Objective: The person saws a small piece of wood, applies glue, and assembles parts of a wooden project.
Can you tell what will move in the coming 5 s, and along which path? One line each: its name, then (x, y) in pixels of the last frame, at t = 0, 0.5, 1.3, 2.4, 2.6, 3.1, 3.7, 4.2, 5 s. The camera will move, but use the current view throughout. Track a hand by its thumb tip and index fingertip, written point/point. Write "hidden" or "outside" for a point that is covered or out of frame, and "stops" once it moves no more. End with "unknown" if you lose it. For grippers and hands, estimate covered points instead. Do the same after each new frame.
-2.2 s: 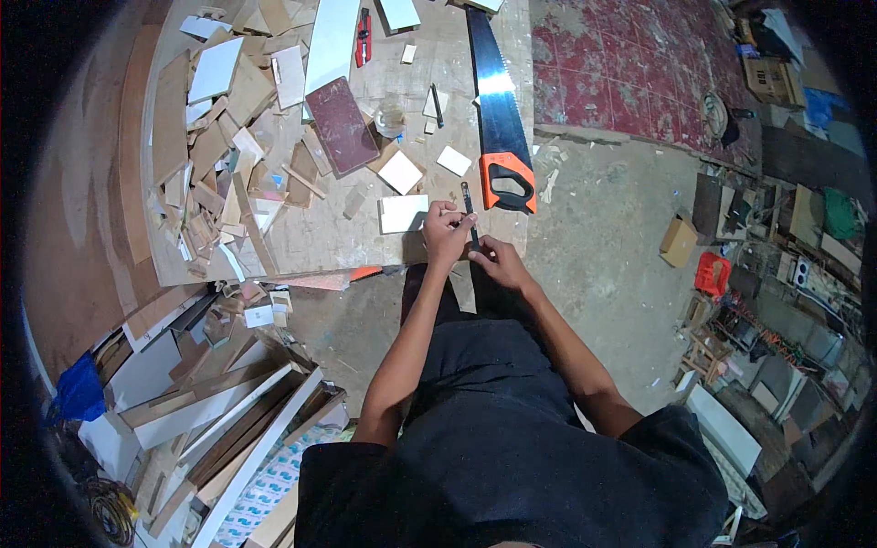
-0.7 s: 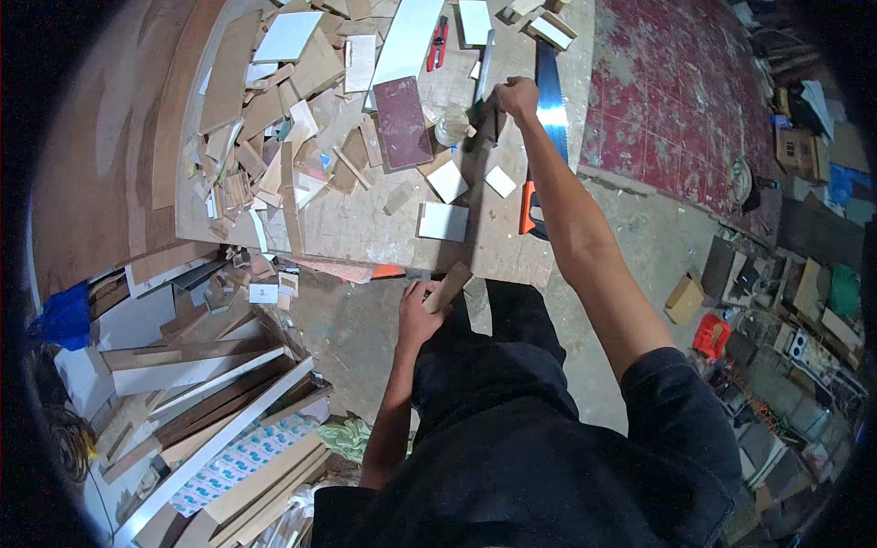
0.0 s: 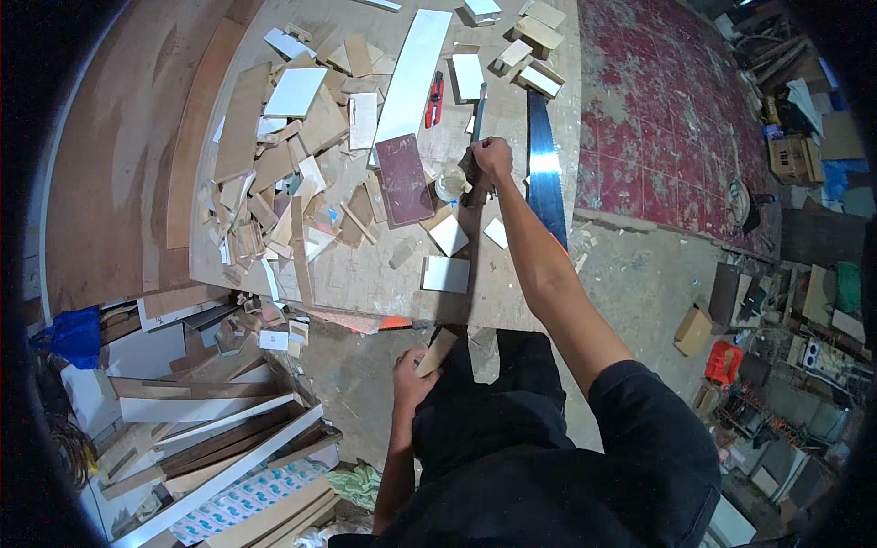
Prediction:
hand saw with orange handle: (545, 181) (545, 181) (556, 204) (687, 281) (690, 277) (646, 251) (612, 255) stops
small plain wood strip: (437, 352) (438, 348) (451, 322) (541, 284) (570, 272) (569, 265) (538, 262) (530, 262) (530, 262)
long thin blade with black handle: (476, 134) (493, 148) stops
white-faced rectangular wood block: hidden hidden hidden (542, 186) (542, 186) (542, 186) (542, 186) (540, 165) (545, 200)
left hand: (438, 370)/(426, 354) (440, 366)/(428, 350) (459, 340)/(444, 318) (530, 300)/(533, 279) (556, 281)/(565, 263) (555, 273)/(566, 252) (539, 220)/(542, 205) (525, 175)/(534, 149) (530, 190)/(544, 192)
right hand: (474, 142)/(482, 147) (492, 154)/(504, 155) (536, 286)/(540, 268) (621, 343)/(622, 336) (623, 286)/(620, 282) (589, 262)/(585, 263) (560, 266)/(558, 271) stops

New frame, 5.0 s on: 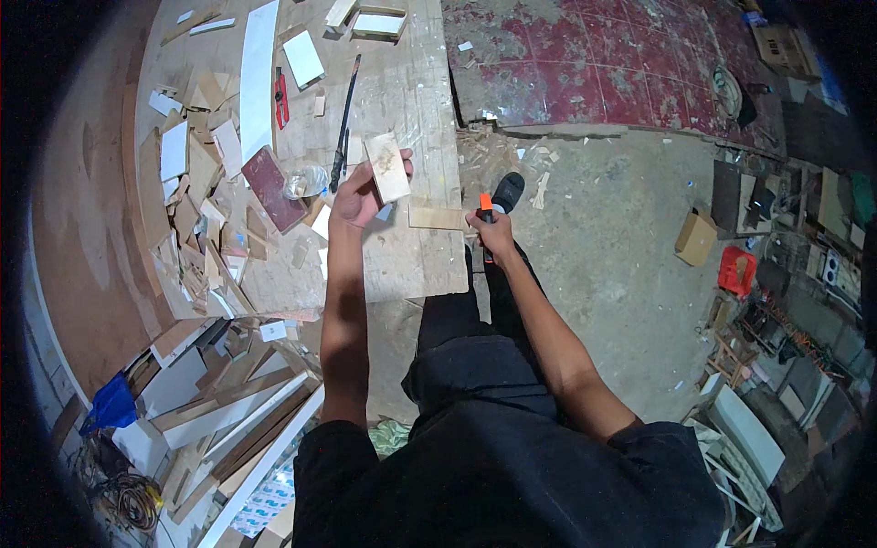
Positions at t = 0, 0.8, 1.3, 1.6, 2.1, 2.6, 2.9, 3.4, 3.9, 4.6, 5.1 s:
hand saw with orange handle: (485, 204) (487, 203) (494, 195) (494, 194) (487, 198) (486, 201) (502, 206) (487, 225) (479, 224) (475, 218) (477, 203)
small plain wood strip: (436, 218) (447, 219) (460, 224) (461, 226) (463, 222) (463, 221) (463, 222) (465, 221) hidden hidden hidden
left hand: (369, 163)/(401, 151) (433, 181)/(428, 161) (441, 198)/(441, 186) (447, 203)/(445, 194) (453, 191)/(449, 179) (450, 189)/(446, 178) (453, 190)/(447, 177) (451, 191)/(444, 174) (450, 189)/(441, 172) (447, 192)/(442, 176) (448, 197)/(444, 177)
right hand: (466, 216)/(470, 218) (469, 213)/(471, 217) (478, 226)/(480, 224) (479, 225)/(482, 221) (474, 215)/(479, 219) (467, 223)/(476, 227) (499, 217)/(501, 228) (494, 252)/(491, 273) (479, 258)/(480, 276) (470, 244)/(474, 273) (474, 228)/(476, 249)

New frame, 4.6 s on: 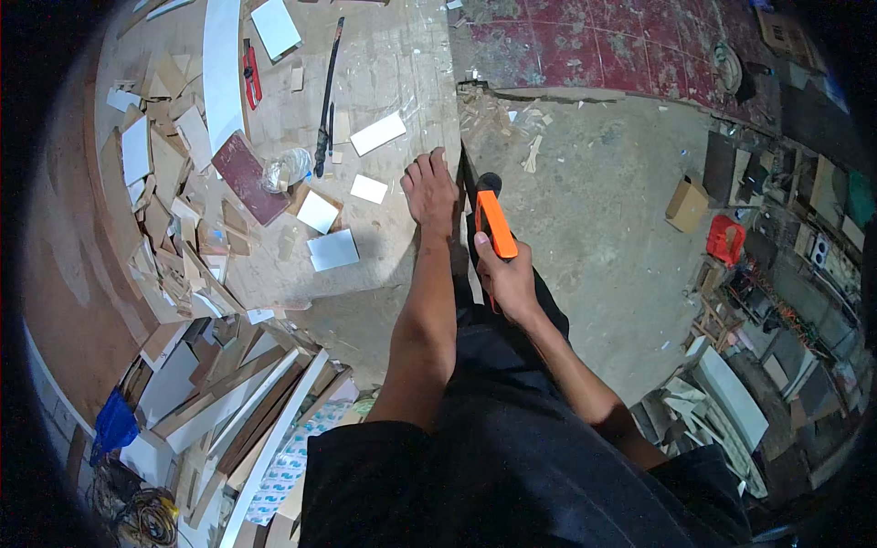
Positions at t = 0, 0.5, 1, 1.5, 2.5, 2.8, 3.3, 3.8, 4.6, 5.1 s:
hand saw with orange handle: (484, 203) (483, 185) (483, 201) (478, 178) (486, 185) (482, 200) (484, 200) (486, 219) (482, 215) (485, 189)
right hand: (480, 233)/(484, 263) (481, 213)/(484, 235) (479, 235)/(482, 257) (475, 203)/(480, 231) (480, 216)/(484, 243) (479, 230)/(483, 256) (478, 234)/(481, 257) (482, 249)/(486, 275) (475, 244)/(484, 269) (475, 223)/(479, 249)

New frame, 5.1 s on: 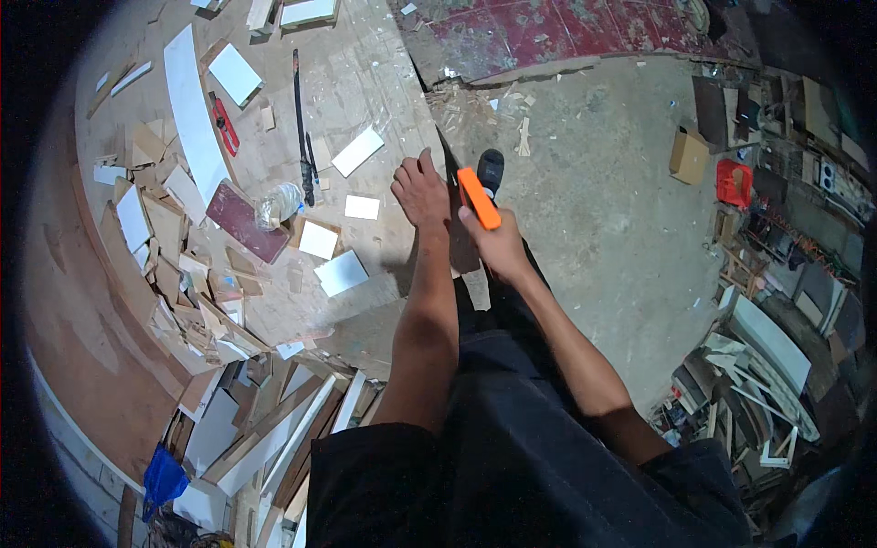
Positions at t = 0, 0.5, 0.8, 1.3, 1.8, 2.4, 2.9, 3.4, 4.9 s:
hand saw with orange handle: (467, 184) (471, 214) (479, 215) (472, 189) (472, 204) (468, 201) (471, 210) (468, 193) (463, 217)
right hand: (465, 220)/(477, 244) (466, 253)/(484, 276) (467, 269)/(483, 259) (484, 230)/(487, 227) (478, 245)/(482, 240) (481, 246)/(489, 250) (481, 247)/(486, 247) (475, 239)/(481, 239) (471, 269)/(472, 267)

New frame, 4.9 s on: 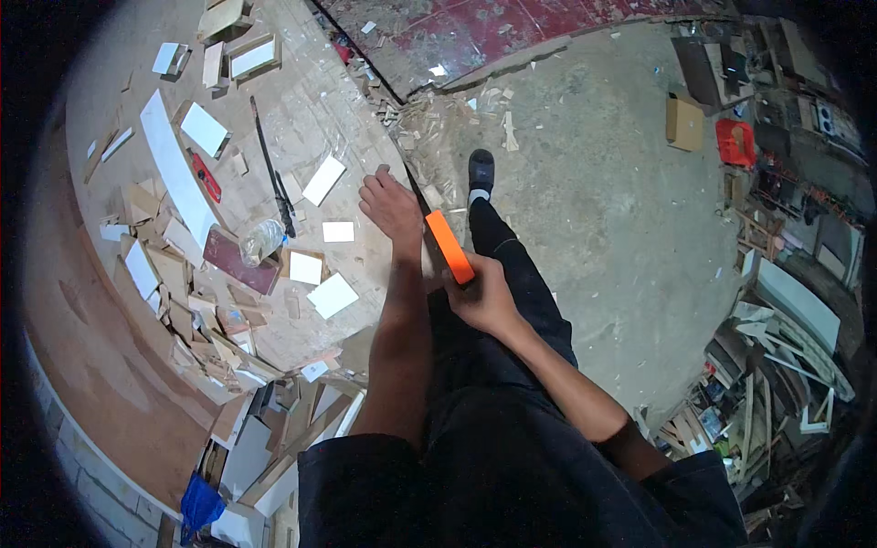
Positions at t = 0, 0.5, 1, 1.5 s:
hand saw with orange handle: (436, 223) (438, 201) (434, 194) (448, 210)
right hand: (449, 274)/(451, 272) (446, 249)/(457, 252) (447, 237)/(459, 239) (456, 241)/(466, 246)

